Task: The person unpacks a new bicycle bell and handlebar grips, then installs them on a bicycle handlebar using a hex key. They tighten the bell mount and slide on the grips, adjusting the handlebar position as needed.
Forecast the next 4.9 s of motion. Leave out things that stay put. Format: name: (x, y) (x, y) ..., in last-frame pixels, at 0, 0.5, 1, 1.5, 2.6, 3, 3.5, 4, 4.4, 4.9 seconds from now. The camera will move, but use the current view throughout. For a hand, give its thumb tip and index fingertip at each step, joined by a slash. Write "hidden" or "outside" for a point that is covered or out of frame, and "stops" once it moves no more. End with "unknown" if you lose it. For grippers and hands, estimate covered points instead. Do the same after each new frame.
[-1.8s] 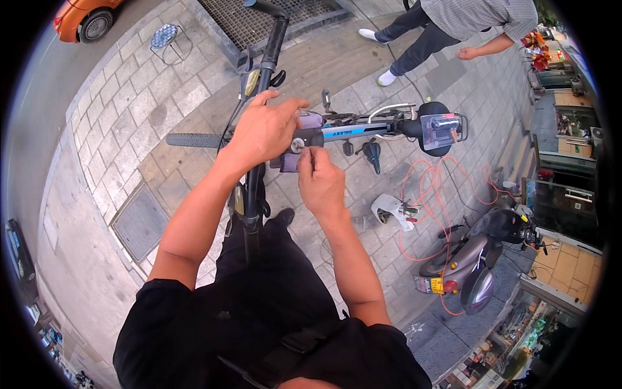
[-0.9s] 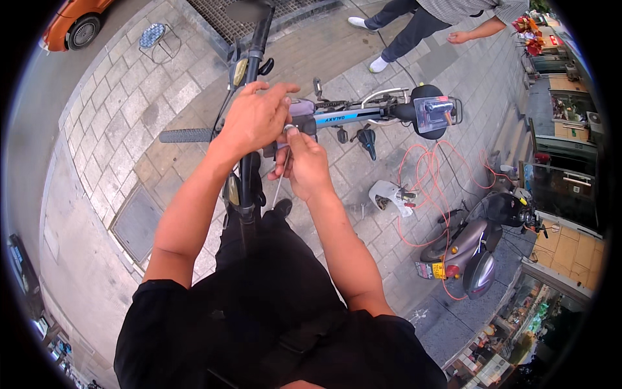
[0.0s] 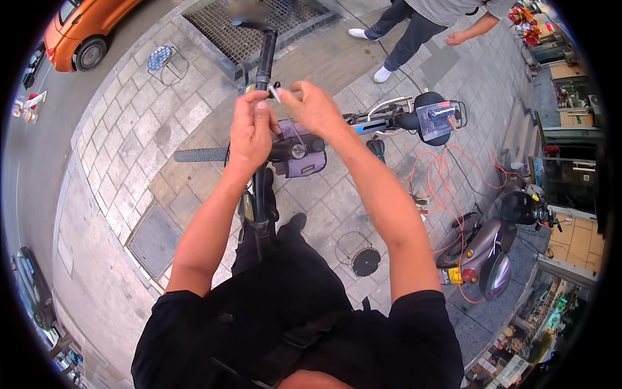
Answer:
silver L-shaped hex key: (275, 94) (310, 184) (306, 169) (345, 151) (340, 152) (339, 154) (339, 157) (339, 155) (334, 159) (337, 154)
left hand: (265, 104)/(268, 97) (213, 135)/(222, 126) (254, 164)/(257, 155) (313, 168)/(327, 172) (305, 143)/(325, 148) (307, 145)/(320, 155) (303, 149)/(317, 154) (302, 149)/(317, 153) (301, 147)/(317, 154) (303, 174)/(318, 176)
right hand: (283, 93)/(298, 87) (316, 178)/(303, 170) (311, 173)/(313, 166) (358, 151)/(349, 146) (315, 147)/(322, 152) (316, 148)/(324, 155) (314, 153)/(323, 161) (312, 151)/(320, 155) (307, 153)/(313, 156) (311, 150)/(316, 152)

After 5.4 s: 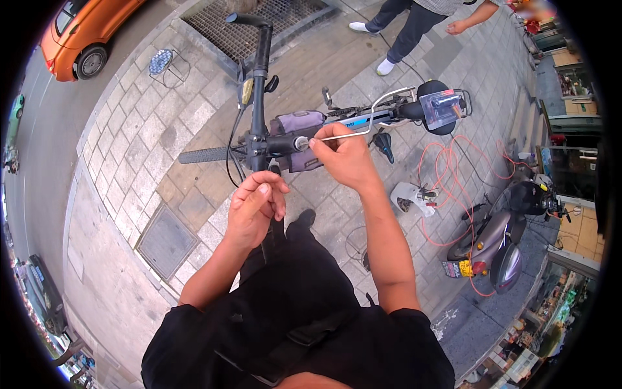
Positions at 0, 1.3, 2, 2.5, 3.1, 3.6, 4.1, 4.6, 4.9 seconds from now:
silver L-shaped hex key: (348, 135) (334, 113) (348, 131) (336, 119) (336, 123) (342, 122) (329, 136) (358, 142) (359, 168)
black and blue bicycle: (348, 124) (348, 124) (355, 122) (350, 126) (357, 126) (358, 129) (362, 124) (366, 127) (371, 133)
left hand: (262, 185)/(275, 179) (301, 159)/(305, 128) (308, 149)/(312, 125) (307, 146)/(317, 126) (309, 145)/(319, 125) (308, 148)/(316, 128) (310, 144)/(318, 128) (312, 158)/(319, 140) (314, 168)/(324, 163)
right hand: (316, 139)/(319, 142) (325, 134)/(321, 126) (326, 131)/(324, 139) (328, 140)/(331, 139) (331, 134)/(330, 133) (333, 131)/(332, 143) (329, 135)/(331, 136) (344, 138)/(338, 140) (347, 157)/(334, 168)

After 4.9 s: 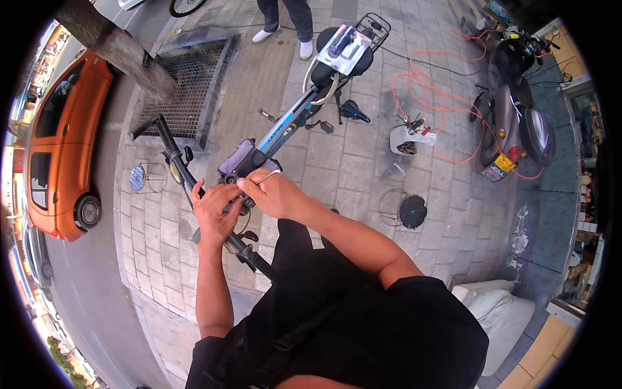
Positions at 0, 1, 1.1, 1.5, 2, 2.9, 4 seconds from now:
silver L-shaped hex key: (266, 177) (331, 109) (338, 109) (366, 108) (402, 110) (381, 147) hidden
black and blue bicycle: (275, 135) (262, 126) (255, 122) (276, 105) (304, 111) (276, 149) (276, 149)
blister package with printed card: (344, 50) (344, 50) (344, 50) (351, 36) (375, 54) (324, 147) (335, 173)
black cylindrical stem riser: (340, 43) (340, 43) (340, 43) (344, 29) (367, 42) (309, 145) (320, 177)
clear plastic wrapper: hidden hidden hidden hidden hidden (312, 152) (330, 186)
left hand: (239, 200)/(239, 192) (229, 186)/(228, 179) (224, 184)/(223, 177) (233, 174)/(232, 166) (253, 175)/(245, 164) (323, 149)/(307, 129) (319, 172)/(322, 157)
right hand: (242, 180)/(250, 190) (335, 110)/(331, 116) (343, 94)/(341, 100) (353, 54)/(355, 58) (389, 78)/(385, 82) (362, 151)/(354, 145) (345, 157)/(340, 152)

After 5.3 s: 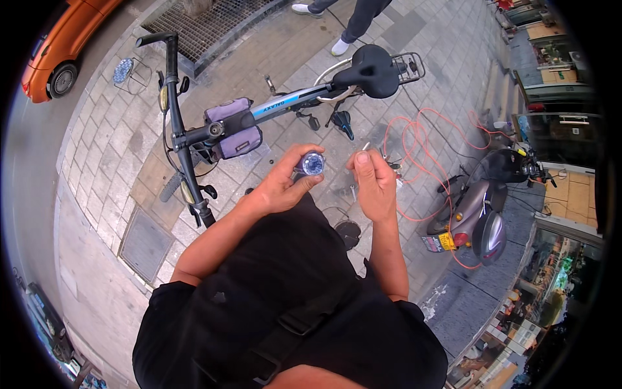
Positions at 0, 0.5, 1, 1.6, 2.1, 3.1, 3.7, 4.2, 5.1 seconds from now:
silver L-shaped hex key: (364, 149) (376, 160) (387, 173) (336, 173) (295, 174) hidden (314, 167) (308, 188) (295, 176)
black cylindrical stem riser: (310, 164) (302, 178) (297, 194) (266, 203) (283, 199) (283, 208) (281, 197) (283, 171) (272, 199)
clear plastic wrapper: (312, 163) (306, 177) (302, 194) (271, 202) (288, 199) hidden (281, 206) (287, 177) (272, 205)
left hand: (321, 178)/(321, 150) (302, 186)/(311, 164) (304, 203)/(303, 188) (283, 223)/(275, 215) (300, 214)/(289, 206) (301, 218)/(295, 201) (272, 170)/(295, 177) (250, 147)/(285, 144) (258, 157)/(294, 189)
right hand: (361, 155)/(351, 167) (310, 186)/(327, 194) (318, 205)/(338, 197) (408, 163)/(423, 165) (296, 192)/(308, 200) (280, 192)/(281, 183) (306, 181)/(303, 179) (292, 204)/(291, 199) (289, 193)/(291, 179)

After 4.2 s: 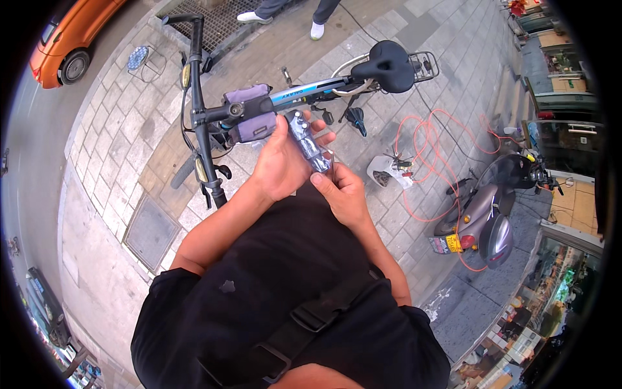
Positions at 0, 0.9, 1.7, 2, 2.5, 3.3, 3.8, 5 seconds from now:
silver L-shaped hex key: (331, 160) (321, 145) (321, 156) (306, 166) (312, 198) (316, 166) (313, 148) (307, 199)
black cylindrical stem riser: (308, 142) (296, 168) (293, 166) (296, 168) (294, 209) (292, 182) (295, 168) (300, 168)
clear plastic wrapper: (311, 148) (295, 174) (291, 173) (292, 178) (289, 219) (289, 192) (295, 175) (290, 188)
left hand: (277, 116)/(311, 115) (284, 126)/(318, 160) (288, 125)/(312, 167) (291, 129)/(310, 171) (309, 166)/(322, 199) (280, 137)/(302, 191) (283, 125)/(307, 175) (290, 136)/(308, 173)
right hand: (315, 175)/(313, 172) (314, 161)/(317, 148) (316, 162)/(321, 149) (320, 166)/(320, 155) (322, 202)/(324, 192) (319, 174)/(319, 156) (316, 161)/(317, 146) (324, 189)/(320, 177)

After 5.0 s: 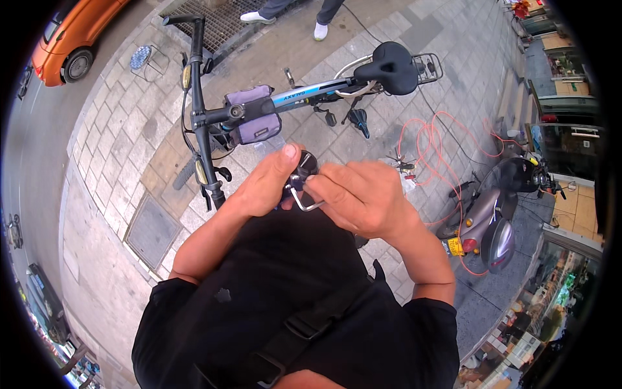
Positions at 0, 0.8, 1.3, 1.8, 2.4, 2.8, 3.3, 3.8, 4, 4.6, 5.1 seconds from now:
silver L-shaped hex key: (305, 206) (305, 228) (307, 200) (333, 200) (339, 177) (358, 204) (358, 186) (304, 179) (311, 178) (304, 188) (317, 163)
black cylindrical stem riser: (298, 175) (291, 168) (297, 173) (284, 174) (302, 176) (290, 162) (289, 172) (287, 162) (288, 163) (282, 148) (289, 151)
clear plastic wrapper: (289, 195) (289, 176) (292, 191) (294, 183) (302, 186) (306, 184) (308, 191) (301, 194) (304, 192) (295, 176) (297, 187)
left hand: (289, 143)/(307, 180) (274, 115)/(301, 177) (286, 135)/(312, 167) (272, 124)/(311, 150) (306, 138)/(322, 147) (286, 127)/(308, 136) (282, 138)/(294, 147) (282, 126)/(297, 135) (285, 128)/(302, 137) (259, 119)/(277, 123) (274, 117)/(282, 127)
right hand: (323, 197)/(319, 184) (308, 206)/(318, 200) (315, 186)/(316, 172) (323, 198)/(327, 192) (334, 183)/(330, 180) (344, 213)/(338, 212) (341, 200)/(334, 200) (297, 204)/(297, 175) (300, 204)/(301, 176) (300, 184)/(314, 190) (301, 174)/(307, 175)

